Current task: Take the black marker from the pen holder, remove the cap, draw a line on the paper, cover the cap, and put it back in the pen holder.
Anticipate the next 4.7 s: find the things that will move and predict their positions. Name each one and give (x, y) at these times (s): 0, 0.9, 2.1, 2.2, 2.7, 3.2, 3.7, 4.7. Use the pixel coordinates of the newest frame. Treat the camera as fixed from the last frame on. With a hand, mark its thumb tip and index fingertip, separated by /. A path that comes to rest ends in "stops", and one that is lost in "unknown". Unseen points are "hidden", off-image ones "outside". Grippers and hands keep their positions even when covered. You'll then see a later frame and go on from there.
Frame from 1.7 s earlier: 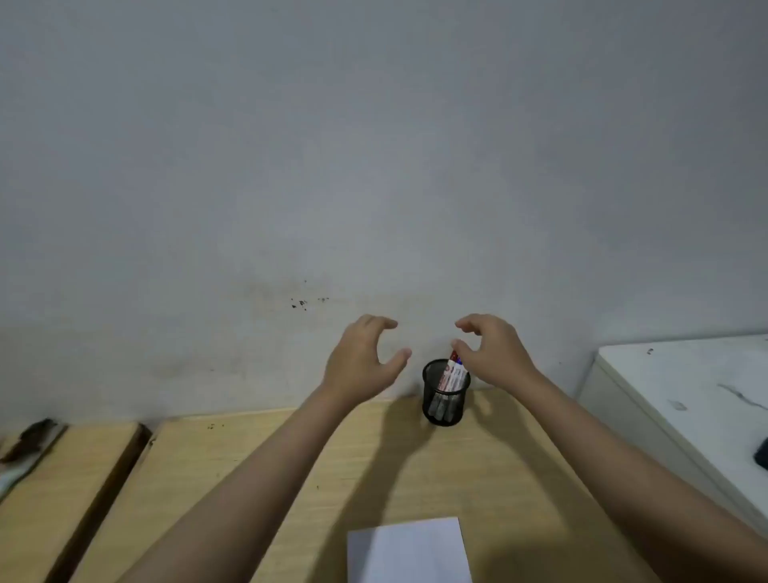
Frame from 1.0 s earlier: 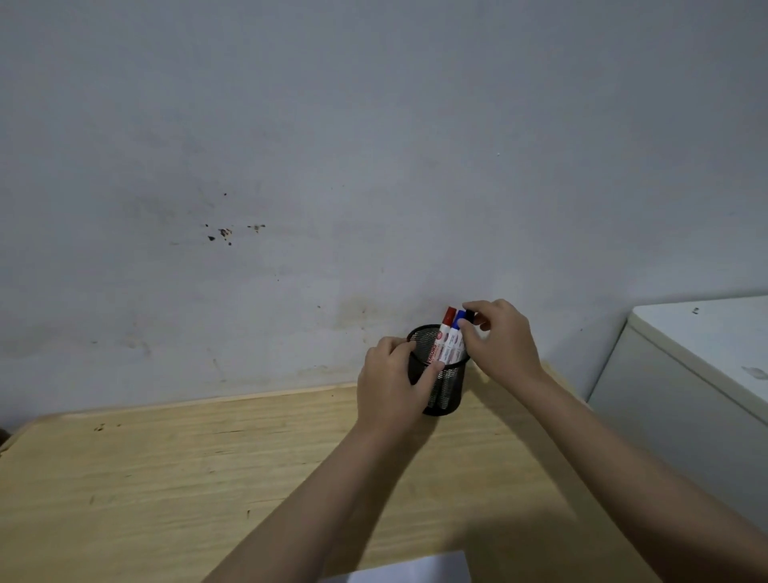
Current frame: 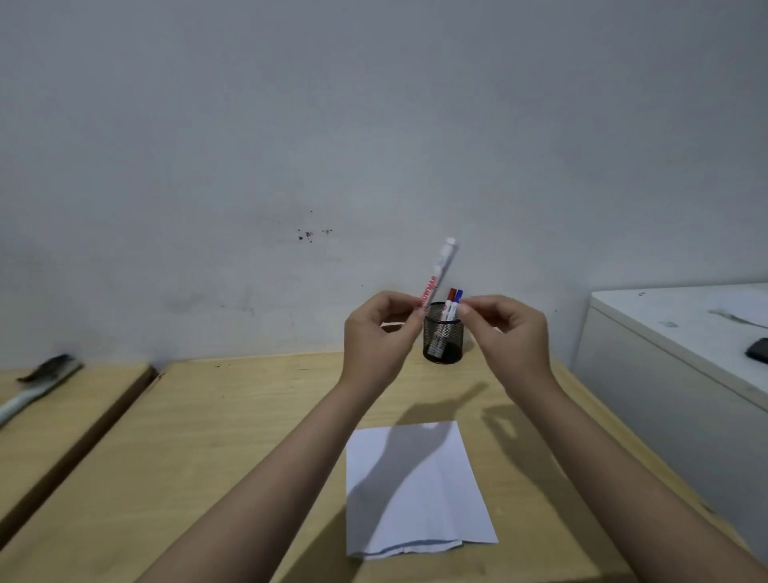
white marker with black tip: (434, 281) (469, 293) (391, 408) (394, 415) (392, 418) (388, 419) (410, 409) (417, 375)
black marker cap: (444, 300) (381, 361) (336, 406) (336, 406) (336, 406) (336, 406) (336, 410) (365, 381)
left hand: (422, 312)/(423, 306) (380, 366)/(385, 366) (357, 454)/(345, 437) (357, 455)/(347, 437) (357, 456)/(350, 434) (356, 458)/(348, 435) (349, 434)/(344, 406) (361, 387)/(363, 377)
right hand: (459, 305)/(459, 302) (442, 295)/(435, 309) (358, 415)/(363, 416) (363, 420)/(366, 420) (363, 428)/(364, 429) (357, 431)/(361, 432) (379, 409)/(383, 410) (379, 376)/(383, 376)

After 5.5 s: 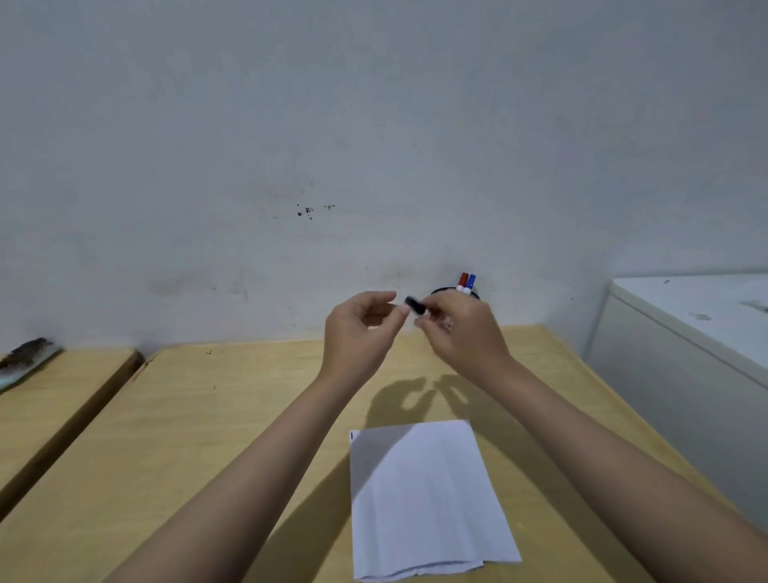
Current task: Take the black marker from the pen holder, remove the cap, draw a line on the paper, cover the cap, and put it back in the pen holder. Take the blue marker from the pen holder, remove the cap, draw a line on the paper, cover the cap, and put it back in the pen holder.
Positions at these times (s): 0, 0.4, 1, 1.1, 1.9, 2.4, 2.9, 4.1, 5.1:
white marker with black tip: (431, 315) (481, 271) (462, 307) stops
black marker cap: (415, 305) (504, 236) (473, 279) stops
white marker with blue tip: (468, 290) (468, 290) (468, 290) (459, 300) (410, 300) (408, 347) (403, 330) (422, 389) (402, 418)
blue marker cap: (470, 280) (470, 280) (470, 280) (468, 277) (449, 330) (393, 408) (373, 381) (341, 403) (341, 403)
left hand: (405, 306)/(398, 297) (460, 293)/(442, 288) (456, 300)/(439, 295) (456, 299)/(439, 296) (424, 310)/(415, 299) (402, 367)/(403, 361) (388, 382)/(386, 379) (343, 416)/(336, 402) (367, 455)/(354, 436)
right hand: (419, 317)/(420, 303) (491, 246)/(506, 233) (463, 282)/(472, 275) (464, 278)/(469, 273) (451, 342)/(456, 337) (403, 321)/(407, 337) (386, 338)/(389, 353) (390, 393)/(394, 393) (370, 429)/(375, 430)

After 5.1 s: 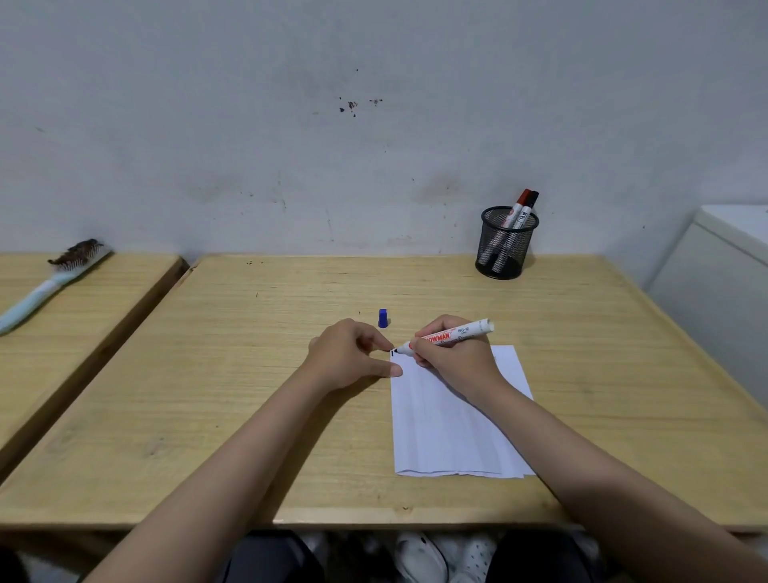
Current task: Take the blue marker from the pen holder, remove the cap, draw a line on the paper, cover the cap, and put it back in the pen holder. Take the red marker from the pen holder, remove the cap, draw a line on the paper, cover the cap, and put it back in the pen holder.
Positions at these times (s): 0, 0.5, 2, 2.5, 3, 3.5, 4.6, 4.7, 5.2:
white marker with blue tip: (446, 337) (469, 329) (465, 275) (564, 172) (521, 228) stops
blue marker cap: (383, 317) (383, 317) (425, 270) (582, 129) (532, 198) stops
white marker with red tip: (504, 228) (504, 228) (504, 228) (504, 228) (504, 228) (512, 223) (480, 219) (489, 221) (470, 227)
red marker cap: (524, 196) (524, 196) (524, 196) (524, 196) (524, 196) hidden hidden hidden (422, 273)
left hand: (408, 369)/(395, 350) (407, 374)/(392, 350) (424, 269)/(423, 264) (497, 214)/(481, 210) (516, 221)/(491, 217) (524, 224)/(499, 222) (482, 252)/(470, 246) (481, 257)/(469, 249) (432, 281)/(431, 276)
right hand: (413, 345)/(418, 346) (435, 328)/(440, 331) (446, 284)/(455, 264) (568, 152)/(587, 119) (531, 221)/(545, 195) (524, 195)/(530, 195) (498, 222)/(500, 222) (479, 223)/(482, 236) (442, 234)/(442, 252)

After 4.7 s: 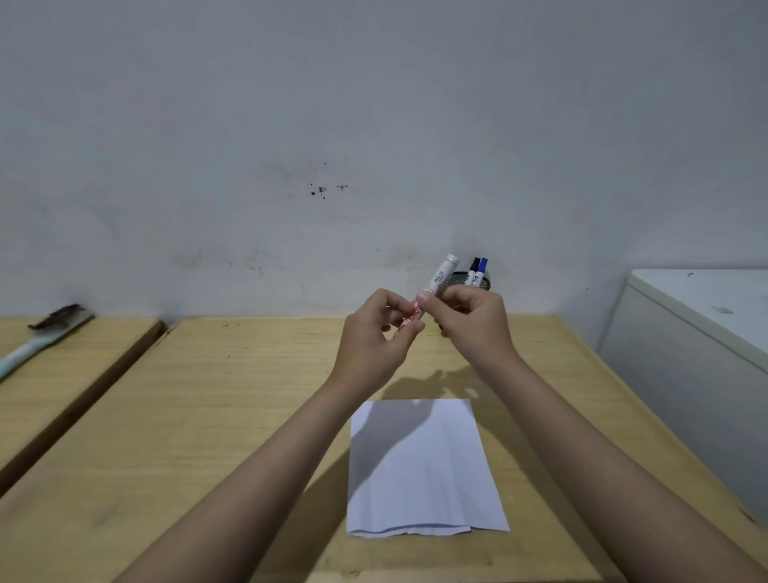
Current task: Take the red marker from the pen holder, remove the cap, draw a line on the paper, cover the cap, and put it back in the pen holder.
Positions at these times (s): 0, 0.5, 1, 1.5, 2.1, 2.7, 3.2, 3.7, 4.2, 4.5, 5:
white marker with red tip: (431, 288) (413, 296) (433, 314) (428, 358) (408, 389) (402, 392) (419, 388) (422, 368) (429, 344) (423, 335) (394, 333)
red marker cap: hidden (370, 336) (330, 374) (326, 381) (326, 381) (326, 381) (336, 375) (347, 369) (365, 352) (362, 345) (375, 320)
left hand: (423, 320)/(411, 314) (379, 343)/(379, 339) (331, 379)/(334, 368) (329, 390)/(320, 368) (358, 432)/(354, 404) (357, 429)/(355, 406) (356, 423)/(354, 391) (347, 373)/(349, 364) (363, 361)/(367, 347) (361, 353)/(362, 341) (386, 323)/(376, 310)
right hand: (419, 292)/(422, 302) (387, 302)/(387, 318) (409, 315)/(409, 328) (395, 361)/(399, 361) (377, 396)/(377, 397) (370, 401)/(373, 403) (386, 389)/(386, 391) (388, 365)/(388, 367) (384, 346)/(387, 347) (372, 340)/(378, 335) (390, 337)/(395, 316)

